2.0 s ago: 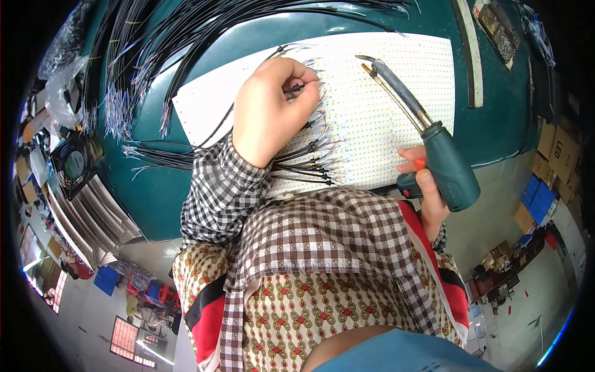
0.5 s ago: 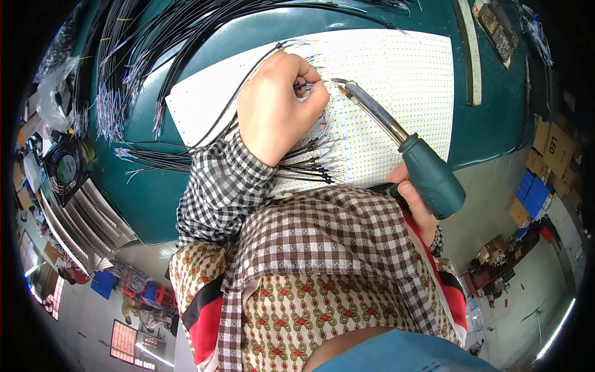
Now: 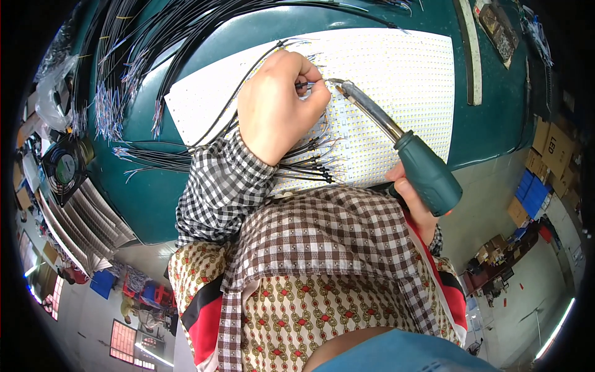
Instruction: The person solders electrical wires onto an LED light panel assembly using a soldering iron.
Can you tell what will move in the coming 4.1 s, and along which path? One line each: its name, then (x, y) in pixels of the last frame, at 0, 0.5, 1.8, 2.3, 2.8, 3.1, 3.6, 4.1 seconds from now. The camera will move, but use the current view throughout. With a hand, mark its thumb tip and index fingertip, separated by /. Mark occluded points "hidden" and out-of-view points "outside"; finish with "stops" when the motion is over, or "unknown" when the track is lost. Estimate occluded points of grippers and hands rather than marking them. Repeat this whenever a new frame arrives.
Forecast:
green soldering gun: (416, 155) (419, 156) (428, 149) (426, 149) (419, 152) (415, 156) stops
black cable with grommet: (300, 86) (301, 85) (272, 45) stops
black cable with grommet: hidden hidden (288, 96) (293, 90) (296, 87) (298, 88) stops
left hand: (320, 84)/(310, 81) (318, 84)/(310, 81) (307, 91)/(300, 84) (309, 87)/(302, 81) stops
right hand: (387, 181)/(395, 162) (391, 182)/(398, 163) (396, 170)/(401, 150) (394, 173)/(401, 147) (387, 178)/(396, 152) (396, 181)/(392, 167) (383, 183)/(392, 160) (381, 184)/(393, 158)

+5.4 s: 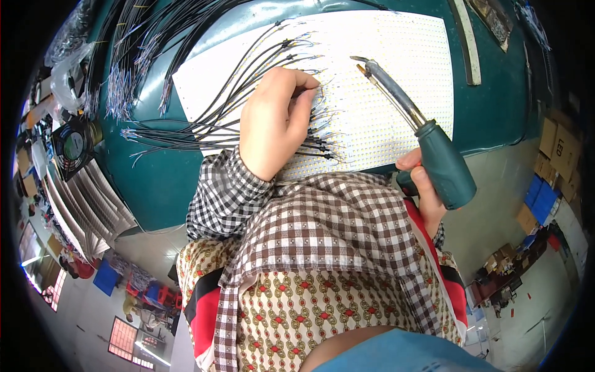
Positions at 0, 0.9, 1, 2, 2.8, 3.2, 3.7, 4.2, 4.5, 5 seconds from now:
green soldering gun: (434, 145) (438, 153) (436, 155) (417, 153) (420, 158) (423, 156) (434, 147) (432, 146) stops
black cable with grommet: (297, 92) (308, 91) (307, 91) (310, 90) (311, 91) (310, 88) (282, 62) stops
left hand: (310, 93)/(309, 85) (322, 87)/(313, 86) (322, 89)/(313, 87) (323, 88)/(315, 88) (324, 89)/(316, 89) (324, 87)/(316, 87) (280, 80)/(282, 68) (310, 97)/(304, 89) (306, 89)/(304, 78) (303, 93)/(296, 82)
right hand: (403, 170)/(406, 159) (407, 174)/(415, 148) (403, 177)/(413, 150) (393, 180)/(400, 155) (399, 180)/(401, 167) (403, 178)/(402, 166) (400, 173)/(411, 152) (399, 170)/(409, 154) (397, 169)/(406, 153) (397, 169)/(404, 154)

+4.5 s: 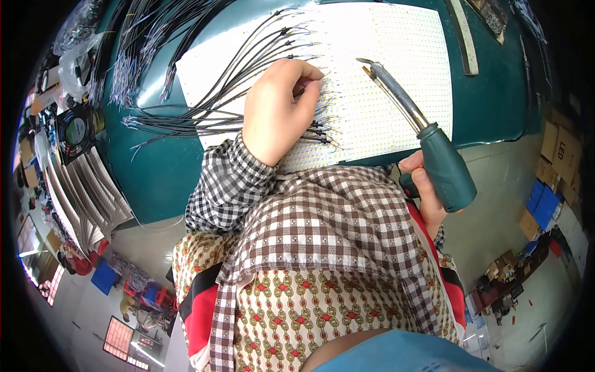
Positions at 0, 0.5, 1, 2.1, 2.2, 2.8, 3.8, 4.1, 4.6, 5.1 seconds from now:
green soldering gun: (436, 147) (436, 148) (450, 118) (456, 113) (457, 115) (460, 164) (447, 176) (441, 177) (432, 174) (429, 174)
black cable with grommet: hidden hidden hidden (304, 85) (305, 86) (321, 85) stops
left hand: (313, 86)/(312, 75) (311, 90)/(304, 79) (308, 90)/(304, 80) (320, 86)/(317, 80) (321, 87)/(318, 81) (338, 88)/(331, 86) stops
right hand: (403, 171)/(413, 155) (402, 171)/(410, 156) (440, 137)/(423, 107) (453, 134)/(430, 102) (454, 137)/(431, 104) (446, 194)/(432, 160) (425, 201)/(415, 179) (404, 201)/(415, 172) (393, 197)/(414, 159) (391, 198)/(413, 160)

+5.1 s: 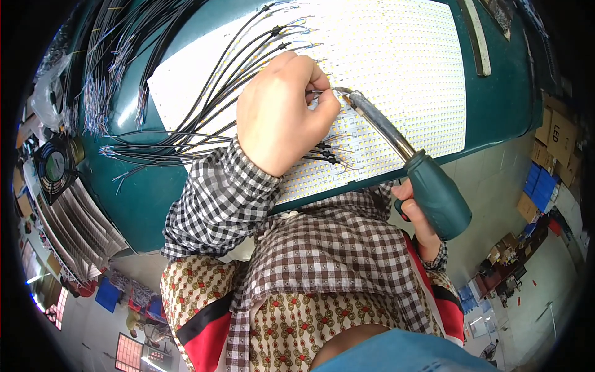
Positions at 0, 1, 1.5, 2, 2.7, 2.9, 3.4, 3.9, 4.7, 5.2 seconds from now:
green soldering gun: (427, 176) (436, 175) (434, 174) (433, 176) (431, 170) (430, 169) (434, 170) (439, 169) (435, 167) (433, 171)
black cable with grommet: hidden hidden (293, 108) (301, 101) (311, 96) (311, 95) (312, 93) (303, 92) hidden hidden
black cable with grommet: hidden hidden hidden hidden hidden hidden hidden hidden (289, 101) (302, 100)
left hand: (325, 94)/(316, 93) (306, 108)/(303, 98) (313, 106)/(307, 102) (318, 99)/(312, 99) (321, 93)/(317, 89) (321, 92)/(317, 88) (323, 90)/(317, 87) (322, 91)/(316, 87) (308, 95)/(303, 95) (315, 98)/(308, 98)
right hand: (388, 204)/(408, 161) (413, 202)/(406, 185) (414, 199)/(404, 171) (396, 204)/(409, 167) (394, 200)/(412, 159) (393, 198)/(411, 158) (398, 199)/(412, 162) (417, 195)/(412, 179) (413, 193)/(407, 175) (398, 198)/(409, 161)

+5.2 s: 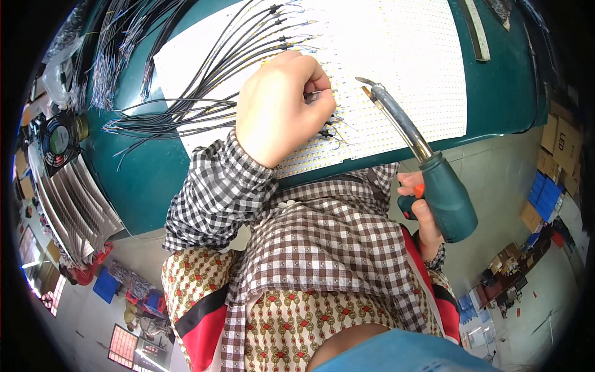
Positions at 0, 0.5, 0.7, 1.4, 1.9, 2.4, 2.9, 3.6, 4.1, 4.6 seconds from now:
green soldering gun: (439, 178) (432, 180) (430, 179) (435, 180) (438, 181) (440, 178) (436, 175) (430, 181) (426, 180) (425, 180)
black cable with grommet: hidden hidden hidden hidden hidden hidden (287, 96) (302, 100) (308, 101) (310, 102)
left hand: (323, 92)/(315, 92) (326, 93)/(319, 93) (327, 93)/(318, 91) (326, 93)/(317, 92) (317, 93)/(311, 87) (300, 130)/(296, 119) (310, 93)/(304, 91) (316, 96)/(308, 97) (319, 97)/(312, 95) (322, 99)/(313, 99)
right hand: (401, 201)/(415, 165) (396, 206)/(413, 166) (406, 203)/(405, 193) (395, 208)/(411, 169) (402, 206)/(411, 184) (417, 204)/(410, 183) (411, 203)/(406, 178) (392, 209)/(406, 174) (388, 208)/(406, 167) (392, 207)/(405, 177)

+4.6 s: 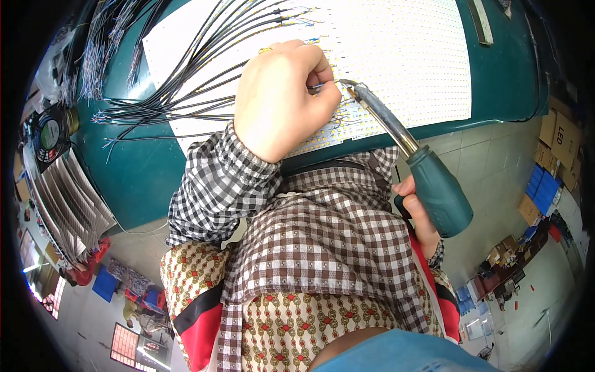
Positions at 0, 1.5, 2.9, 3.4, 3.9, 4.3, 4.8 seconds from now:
green soldering gun: (428, 171) (448, 167) (455, 165) (450, 170) (445, 172) (439, 173) (435, 174)
black cable with grommet: hidden hidden (304, 75) (313, 78) (317, 84) stops
left hand: (326, 84)/(316, 84) (293, 89)/(298, 76) (323, 73)/(317, 70) (323, 76)/(317, 69) (325, 81)/(322, 77) stops
right hand: (394, 197)/(407, 167) (424, 191)/(414, 169) (429, 192)/(419, 161) (428, 196)/(417, 165) (423, 199)/(413, 175) (417, 199)/(411, 180) (397, 200)/(411, 174)

